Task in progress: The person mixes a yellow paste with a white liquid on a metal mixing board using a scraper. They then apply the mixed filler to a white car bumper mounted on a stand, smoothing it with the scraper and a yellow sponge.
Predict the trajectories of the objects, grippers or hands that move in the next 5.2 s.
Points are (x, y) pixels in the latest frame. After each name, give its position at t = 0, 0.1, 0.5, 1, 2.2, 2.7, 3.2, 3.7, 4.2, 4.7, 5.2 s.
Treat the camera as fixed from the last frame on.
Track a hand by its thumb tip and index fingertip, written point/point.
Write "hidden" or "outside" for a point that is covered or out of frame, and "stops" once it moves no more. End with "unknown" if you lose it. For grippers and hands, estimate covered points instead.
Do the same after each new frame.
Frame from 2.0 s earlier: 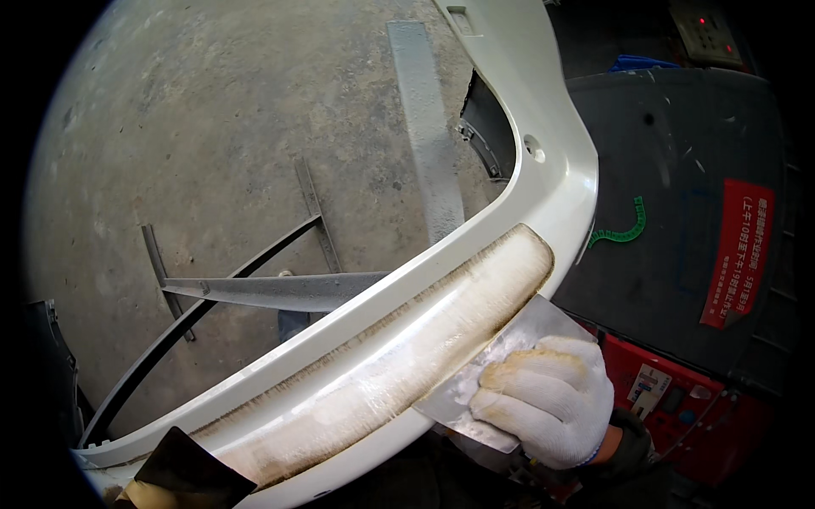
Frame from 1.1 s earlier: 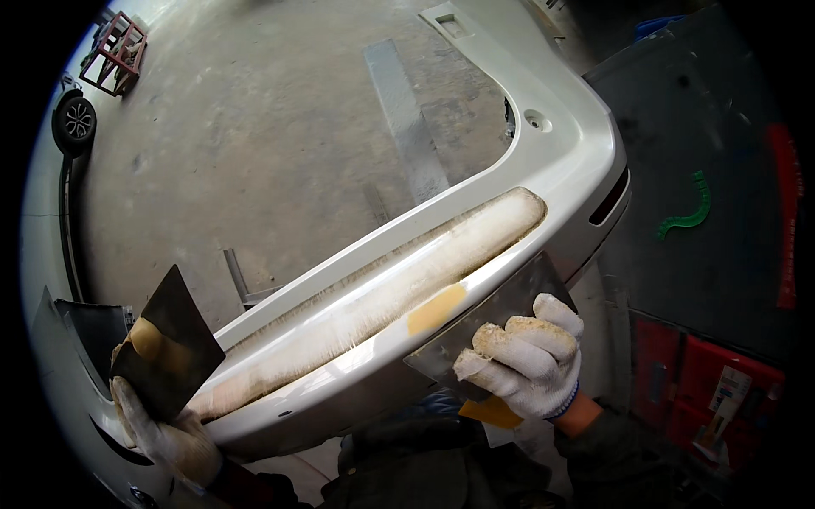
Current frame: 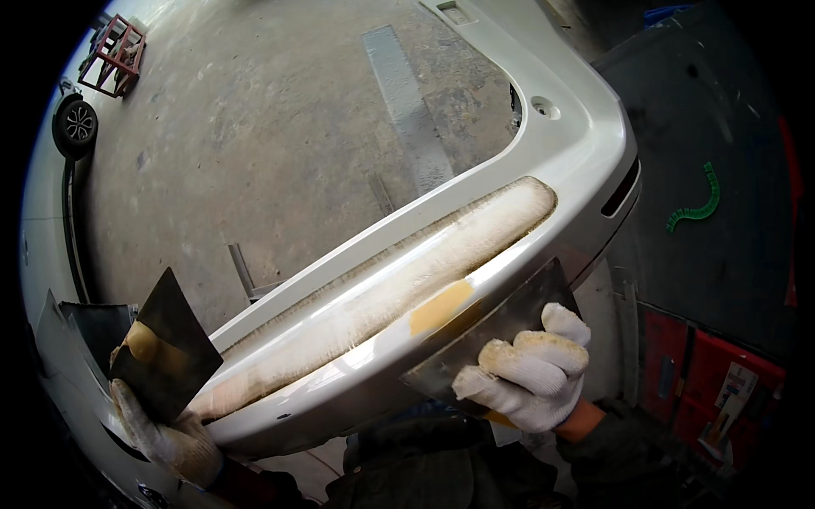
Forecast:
metal mixing board with yellow filler: (166, 346) (165, 345) (164, 346) (154, 355) outside (317, 499) outside outside (270, 486) (271, 459) (142, 374)
metal scraper: (486, 333) (482, 326) (486, 331) (530, 359) (417, 449) (515, 490) (414, 494) outside outside (337, 489) (354, 422)
yellow plastic spreader: (499, 419) (492, 414) (500, 417) hidden (516, 397) (516, 449) (483, 487) outside outside outside (430, 493)
left hand: (162, 394)/(167, 352) (161, 393)/(166, 352) (160, 396)/(164, 353) (157, 405)/(160, 362) (188, 488)/(160, 462) outside/(227, 503) outside outside (216, 471)/(228, 453) (223, 450)/(233, 431) (112, 412)/(111, 386)
right hand: (467, 377)/(457, 370) (462, 369)/(450, 362) (467, 380)/(456, 371) (519, 391)/(518, 388) (444, 453)/(433, 442) (531, 487)/(522, 470) (430, 499)/(422, 489) outside outside outside (345, 458)/(325, 452)

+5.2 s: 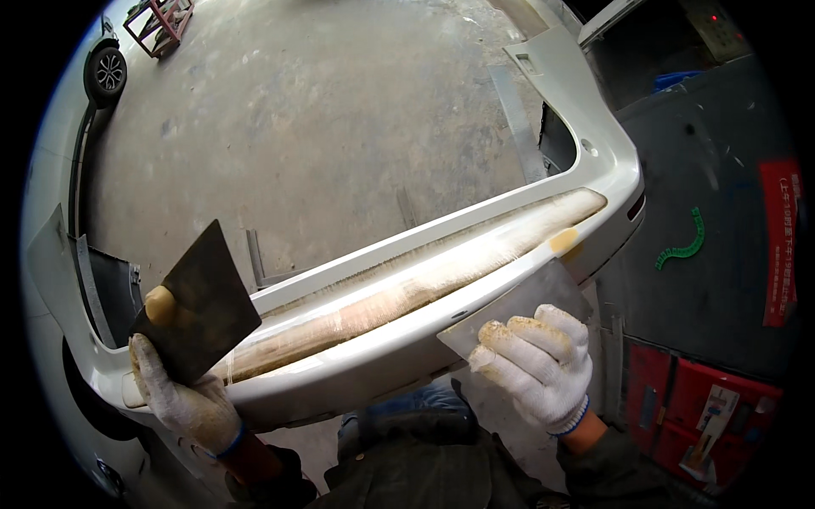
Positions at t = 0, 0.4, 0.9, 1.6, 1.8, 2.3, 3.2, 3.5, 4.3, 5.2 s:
metal mixing board with yellow filler: (197, 303) (195, 305) (195, 306) (197, 310) (197, 318) (195, 316) (191, 312) (182, 342) (253, 401) (487, 475)
metal scraper: (512, 318) (509, 318) (499, 318) (516, 312) (510, 309) (514, 328) (531, 341) (529, 334) (514, 391) (566, 445)
yellow plastic spreader: (582, 357) (582, 346) (576, 347) hidden hidden hidden hidden hidden (576, 350) (615, 388)
left hand: (136, 344)/(141, 311) (134, 347)/(139, 320) (134, 348)/(137, 319) (133, 351)/(139, 318) (134, 357)/(138, 325) (131, 357)/(138, 326) (138, 346)/(141, 318) (145, 350)/(148, 321) (189, 381)/(179, 339) (425, 449)/(438, 434)
right hand: (486, 369)/(481, 356) (479, 369)/(474, 356) (469, 369)/(467, 356) (500, 369)/(488, 351) (495, 364)/(482, 345) (489, 372)/(480, 363) (501, 385)/(494, 372) (542, 366)/(547, 347) (524, 396)/(517, 373) (589, 434)/(581, 425)

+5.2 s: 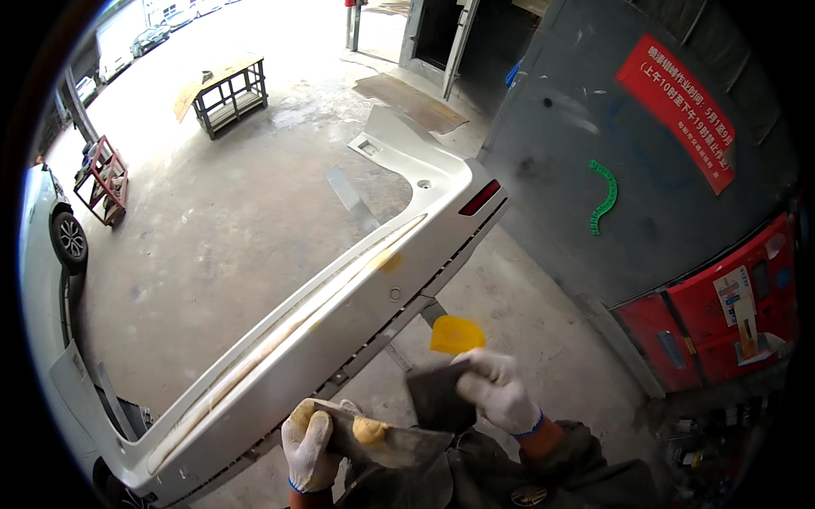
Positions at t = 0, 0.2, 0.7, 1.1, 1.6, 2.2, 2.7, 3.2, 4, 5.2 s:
metal mixing board with yellow filler: (385, 440) (373, 440) (455, 468) (406, 505) outside outside outside hidden hidden hidden
metal scraper: (439, 397) (461, 391) (394, 453) outside outside outside hidden hidden hidden hidden
yellow plastic spreader: (457, 335) (481, 331) (490, 327) (455, 344) outside outside outside outside hidden hidden
left hand: (308, 411)/(325, 408) (314, 418)/(333, 416) (401, 475)/(408, 464) outside outside outside unknown
right hand: (458, 382)/(446, 377) (470, 381)/(462, 378) (458, 394)/(445, 377) (456, 332)/(449, 301) outside/(336, 503) outside outside outside (142, 505)/(142, 496) unknown

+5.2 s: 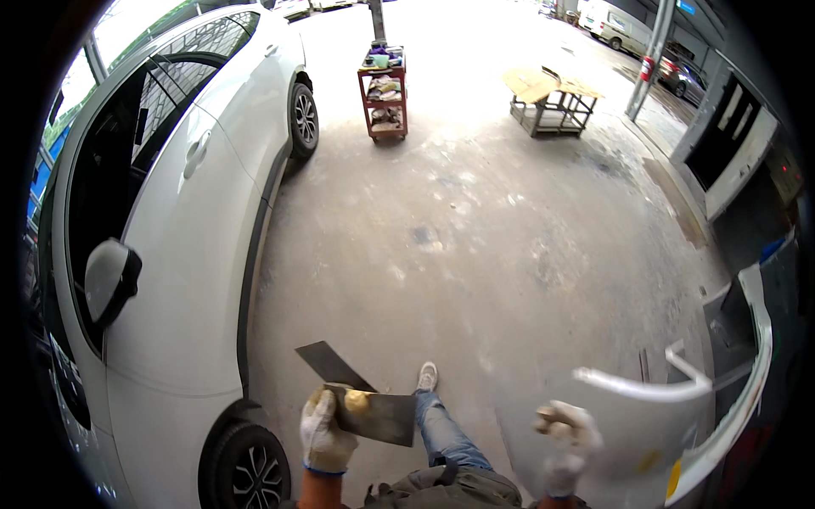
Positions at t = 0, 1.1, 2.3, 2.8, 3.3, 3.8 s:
metal mixing board with yellow filler: (372, 414) (308, 91) (300, 110) (304, 104) (303, 87) (313, 74)
metal scraper: (331, 365) (293, 86) (295, 114) (298, 108) (298, 86) (306, 74)
left hand: (321, 395)/(335, 389) (293, 90)/(297, 89) (295, 110)/(299, 114) (299, 105)/(304, 108) (299, 85)/(302, 87) (307, 72)/(311, 75)
right hand: (568, 423)/(563, 406) (415, 111)/(416, 115) (397, 103)/(402, 106) (397, 105)/(402, 109) (372, 99)/(375, 105) (376, 59)/(379, 59)

